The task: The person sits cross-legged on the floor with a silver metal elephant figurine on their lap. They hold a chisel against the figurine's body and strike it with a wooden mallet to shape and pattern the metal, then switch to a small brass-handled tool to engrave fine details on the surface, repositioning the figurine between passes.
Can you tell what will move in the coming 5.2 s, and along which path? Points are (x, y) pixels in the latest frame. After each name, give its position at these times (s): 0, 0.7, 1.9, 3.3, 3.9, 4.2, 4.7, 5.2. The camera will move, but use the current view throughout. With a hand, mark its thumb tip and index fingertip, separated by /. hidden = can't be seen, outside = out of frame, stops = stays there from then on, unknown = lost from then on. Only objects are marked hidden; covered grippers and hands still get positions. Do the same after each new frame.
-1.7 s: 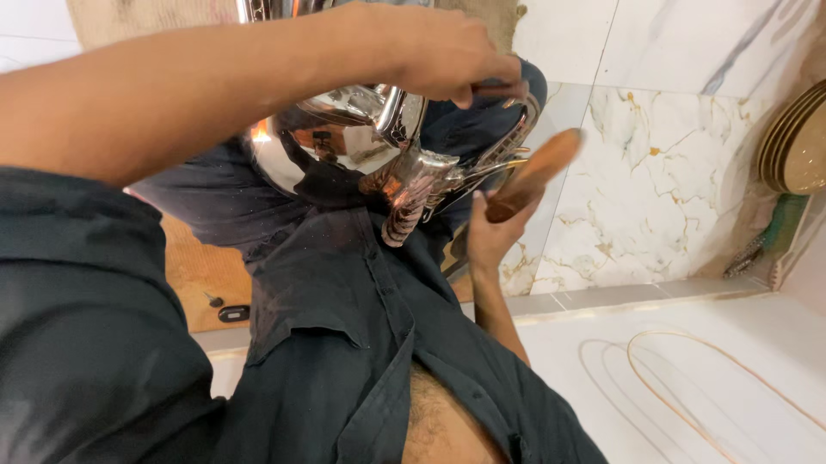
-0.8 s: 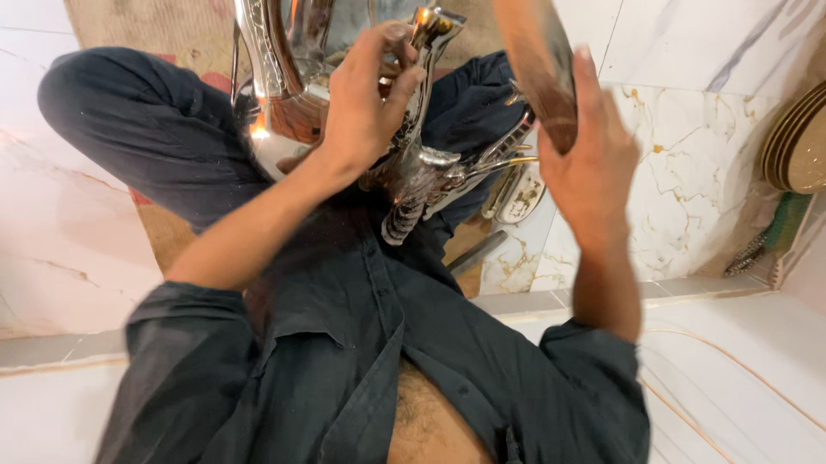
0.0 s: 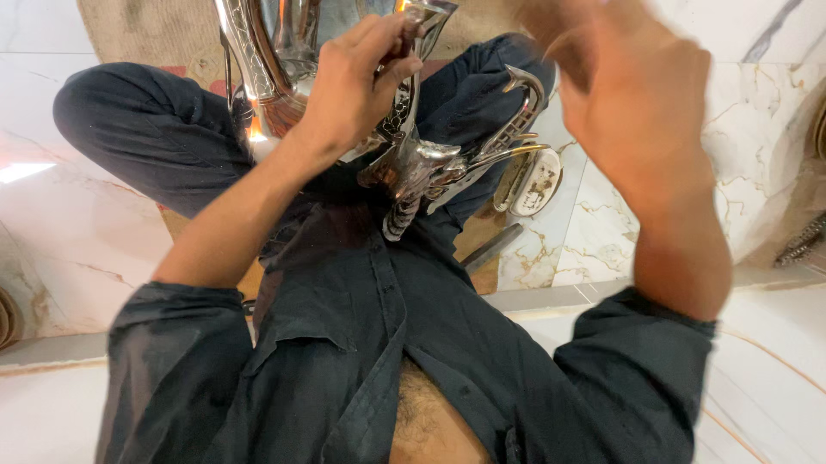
wooden mallet stick: (561, 39) (522, 117) (594, 98) (615, 30) (639, 79) (612, 152) (648, 68) (609, 41)
small brass-handled chisel: (398, 49) (461, 83) hidden (464, 36) (499, 48) (507, 65) (504, 21) (441, 32)
left hand: (419, 64)/(415, 28) (437, 99)/(463, 73) (368, 1)/outside (475, 52)/(468, 26) (485, 69)/(512, 33) (479, 79)/(516, 53) (478, 52)/(503, 22) (450, 39)/(440, 21)
right hand: (572, 68)/(555, 15) (516, 163)/(565, 122) (526, 149)/(626, 90) (628, 51)/(646, 7) (574, 99)/(665, 51) (556, 156)/(628, 142) (601, 98)/(665, 29) (629, 50)/(649, 15)

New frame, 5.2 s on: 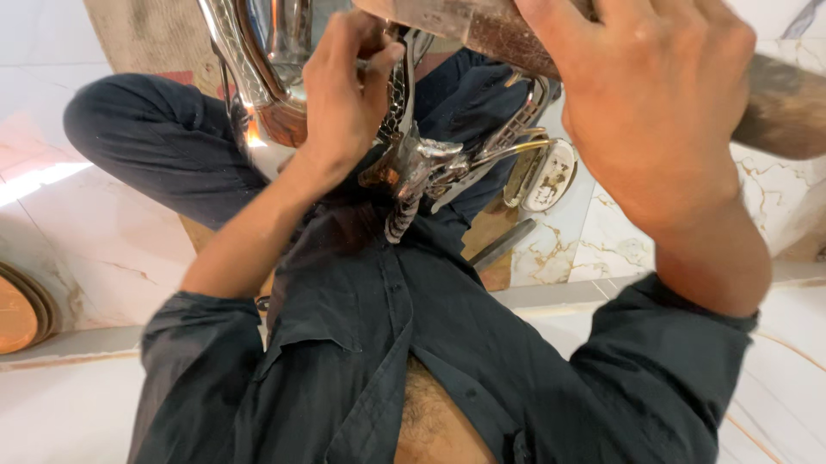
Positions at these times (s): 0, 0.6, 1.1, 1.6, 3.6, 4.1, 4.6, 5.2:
wooden mallet stick: (549, 45) (477, 17) (490, 32) (616, 71) (576, 59) (584, 70) (584, 98) (568, 82)
small brass-handled chisel: (381, 39) (329, 44) (362, 48) (440, 32) hidden hidden (465, 41) hidden
left hand: (393, 45)/(377, 28) (363, 47)/(332, 28) (390, 43)/(372, 30) (422, 53)/(450, 22) (397, 40)/(377, 26) (407, 44)/(393, 36) (434, 49)/(427, 51) (453, 43)/(440, 54)
right hand: (573, 54)/(586, 17) (535, 59)/(514, 31) (574, 60)/(562, 34) (566, 108)/(615, 42) (600, 87)/(611, 75) (591, 84)/(601, 67) (532, 131)/(603, 79) (560, 117)/(637, 59)

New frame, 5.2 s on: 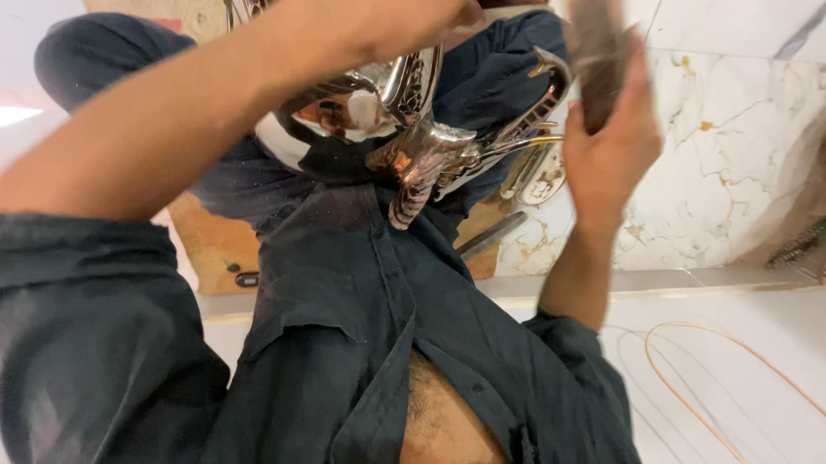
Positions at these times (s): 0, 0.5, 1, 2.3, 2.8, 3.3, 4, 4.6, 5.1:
wooden mallet stick: (598, 67) (682, 0) (714, 21) (602, 57) (597, 78) (616, 82) (602, 38) (607, 52) (518, 88)
small brass-handled chisel: hidden hidden hidden outside (495, 6) (295, 61) (59, 128) (100, 113) (86, 58)
right hand: (581, 105)/(677, 49) (668, 41)/outside (664, 45)/(705, 18) (593, 85)/(672, 8) (571, 121)/(645, 79) (581, 117)/(629, 90) (594, 34)/(624, 18) (571, 86)/(604, 77) (539, 83)/(531, 59)

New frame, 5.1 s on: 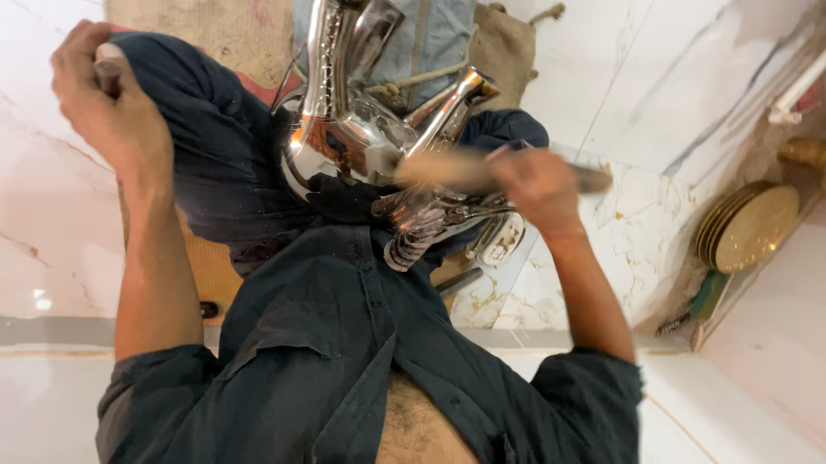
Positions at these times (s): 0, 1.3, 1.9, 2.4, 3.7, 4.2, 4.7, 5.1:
silver metal elephant figurine: (364, 157) (364, 157) (364, 157) (364, 157) (363, 154) (353, 157) (356, 144) (400, 146)
wooden mallet stick: (497, 173) (482, 96) (500, 75) (458, 85) (533, 227) (522, 259) stops
small brass-handled chisel: (107, 75) (149, 72) (133, 62) (142, 64) (283, 25) (274, 22) outside outside
left hand: (109, 54)/(105, 22) (138, 54)/(127, 26) (127, 39)/(124, 22) (130, 47)/(127, 23) (317, 32)/(301, 40) (324, 27)/(310, 34) unknown
right hand: (513, 171)/(511, 153) (498, 103)/(480, 70) (494, 68)/(478, 45) (488, 93)/(461, 52) (538, 217)/(549, 213) (476, 219)/(456, 206) (490, 218)/(486, 202) (587, 199)/(569, 160)

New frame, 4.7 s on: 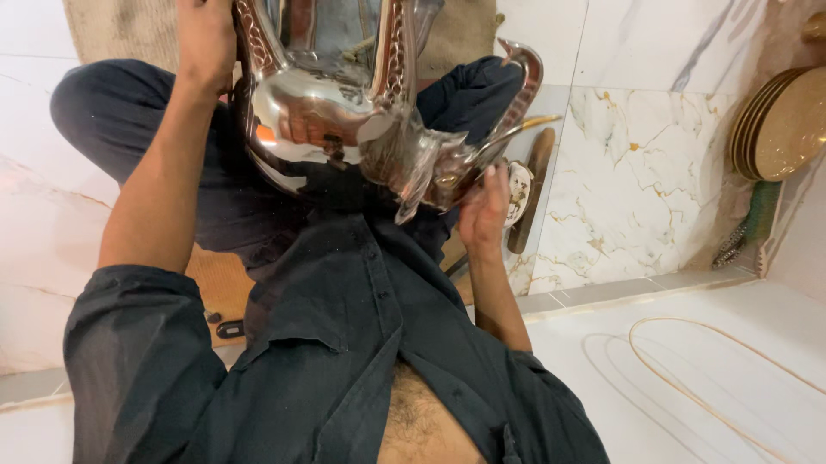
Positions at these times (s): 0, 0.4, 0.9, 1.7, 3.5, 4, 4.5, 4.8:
silver metal elephant figurine: (342, 129) (373, 107) (465, 147) (507, 132) (405, 74) (357, 73) (344, 75) (345, 104)
small brass-handled chisel: outside outside (295, 175) (348, 173) (354, 208) (326, 214) (300, 197) (150, 81)
right hand: (491, 166)/(484, 152) (583, 108)/(555, 74) outside outside outside unknown

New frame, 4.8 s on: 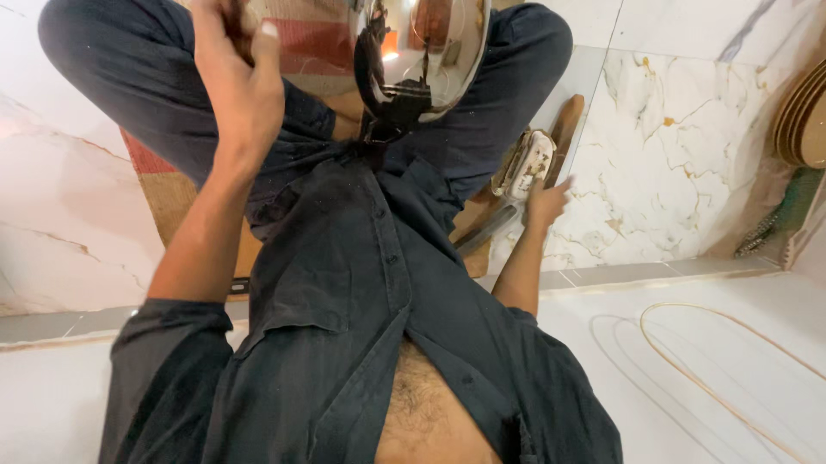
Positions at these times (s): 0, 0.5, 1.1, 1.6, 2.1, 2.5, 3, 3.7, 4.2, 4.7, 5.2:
silver metal elephant figurine: (419, 45) (419, 45) (419, 45) (419, 45) (419, 45) (419, 45) (437, 14) outside outside outside outside
wooden mallet stick: (561, 148) (557, 164) (633, 161) (547, 153) (558, 190) (571, 194) stops
small brass-handled chisel: (248, 23) hidden hidden (505, 83) (461, 35) (498, 150) (531, 92) (571, 0) (579, 8) (577, 5) (567, 13)
left hand: (267, 30)/(251, 24) (398, 15)/(386, 14) (460, 71)/(444, 51) (480, 96)/(529, 71) (465, 53)/(451, 33) (472, 178)/(475, 142) (415, 128)/(359, 39) (449, 87)/outside (451, 95)/outside (450, 102)/outside (452, 101)/outside
right hand: (544, 159)/(580, 161) (534, 180)/(563, 165) (580, 170)/(633, 173) (496, 171)/(558, 145) (568, 173)/(602, 158) (517, 142)/(527, 117) (516, 77)/(533, 83) outside outside outside outside/(527, 14)

